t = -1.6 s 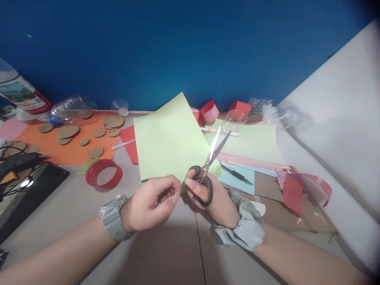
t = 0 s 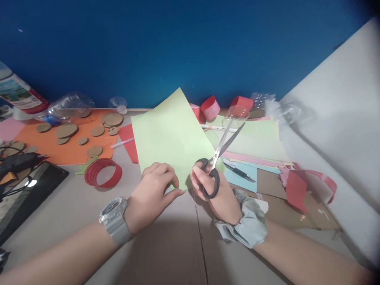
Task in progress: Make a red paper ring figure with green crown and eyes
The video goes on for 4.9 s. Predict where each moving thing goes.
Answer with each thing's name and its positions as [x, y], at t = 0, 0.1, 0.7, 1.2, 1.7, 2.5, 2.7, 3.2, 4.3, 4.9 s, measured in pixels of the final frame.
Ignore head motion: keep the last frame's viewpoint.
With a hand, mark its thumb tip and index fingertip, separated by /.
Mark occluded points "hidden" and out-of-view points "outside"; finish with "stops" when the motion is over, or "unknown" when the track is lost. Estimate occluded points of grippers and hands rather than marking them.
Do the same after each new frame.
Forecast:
black-handled scissors: [214, 159] [214, 160] [210, 161] [209, 161] [208, 163] [209, 168] [216, 172] [217, 169] hidden [184, 189]
green paper strip with a drawn eye: hidden hidden hidden hidden hidden [186, 180] [188, 184] [184, 186] [171, 166] [173, 172]
left hand: [182, 189]/[177, 189] [184, 187]/[177, 187] [137, 206]/[125, 216] [137, 216]/[130, 208] [187, 189]/[174, 184] [183, 179]/[175, 198] [186, 180]/[174, 199] [180, 173]/[167, 196] [166, 166]/[170, 188] [171, 172]/[169, 195]
right hand: [192, 164]/[197, 179] [192, 164]/[197, 179] [190, 166]/[194, 179] [188, 168]/[195, 182] [188, 168]/[196, 184] [181, 178]/[191, 183] [186, 177]/[195, 183] [190, 175]/[191, 181] unknown

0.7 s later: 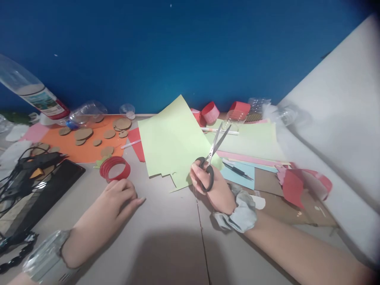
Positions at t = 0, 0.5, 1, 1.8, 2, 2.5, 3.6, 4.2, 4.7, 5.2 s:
black-handled scissors: [209, 158] [208, 159] [207, 160] [209, 165] [214, 168] [215, 165] hidden [187, 184] stops
green paper strip with a drawn eye: hidden hidden hidden [188, 176] [189, 178] [187, 180] [175, 163] [177, 168] stops
left hand: [145, 198]/[134, 207] [145, 207]/[139, 201] [190, 185]/[178, 181] [185, 175]/[179, 191] [188, 175]/[177, 191] [182, 169]/[171, 188] [170, 162]/[174, 181] [175, 167]/[173, 187] [176, 169]/[176, 187] [176, 171]/[176, 188]
right hand: [191, 162]/[195, 175] [190, 164]/[196, 177] [189, 164]/[197, 179] [184, 174]/[193, 178] [188, 172]/[196, 178] [192, 171]/[193, 177] unknown

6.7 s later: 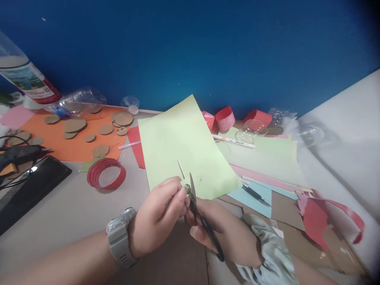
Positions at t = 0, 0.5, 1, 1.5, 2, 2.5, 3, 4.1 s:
right hand: [187, 230]/[193, 227] [184, 235]/[192, 227] [182, 232]/[190, 224] [185, 224]/[193, 227] [188, 226]/[191, 227] [194, 227]/[192, 226] [192, 226]/[194, 227] [184, 231]/[194, 229]

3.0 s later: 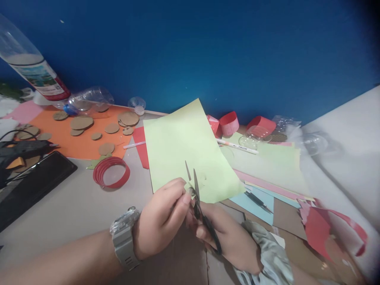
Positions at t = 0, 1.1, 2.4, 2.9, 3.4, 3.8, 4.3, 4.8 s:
left hand: [190, 191]/[187, 214] [186, 191]/[185, 215] [188, 191]/[186, 216] [188, 191]/[185, 214] [187, 191]/[181, 212] [187, 190]/[181, 210] stops
right hand: [197, 229]/[197, 230] [188, 233]/[197, 232] [197, 231]/[198, 232] [197, 231]/[198, 231] [196, 229]/[198, 231] [196, 229]/[198, 233] [194, 229]/[197, 233] [185, 230]/[198, 234]

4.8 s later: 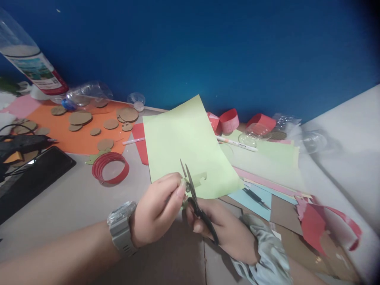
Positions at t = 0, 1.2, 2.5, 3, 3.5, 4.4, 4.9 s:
left hand: [184, 185]/[178, 204] [185, 180]/[171, 199] [189, 184]/[180, 199] [189, 185]/[178, 201] [189, 183]/[175, 202] stops
right hand: [184, 224]/[196, 228] [194, 224]/[195, 228] [196, 224]/[195, 227] [189, 225]/[195, 227] stops

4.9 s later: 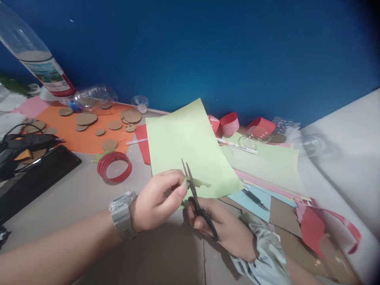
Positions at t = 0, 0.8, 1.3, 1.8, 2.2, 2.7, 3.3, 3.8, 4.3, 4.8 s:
left hand: [187, 182]/[177, 200] [183, 181]/[176, 198] [183, 180]/[177, 196] [182, 180]/[176, 195] [182, 175]/[176, 193] [185, 175]/[178, 192] [185, 180]/[181, 195] stops

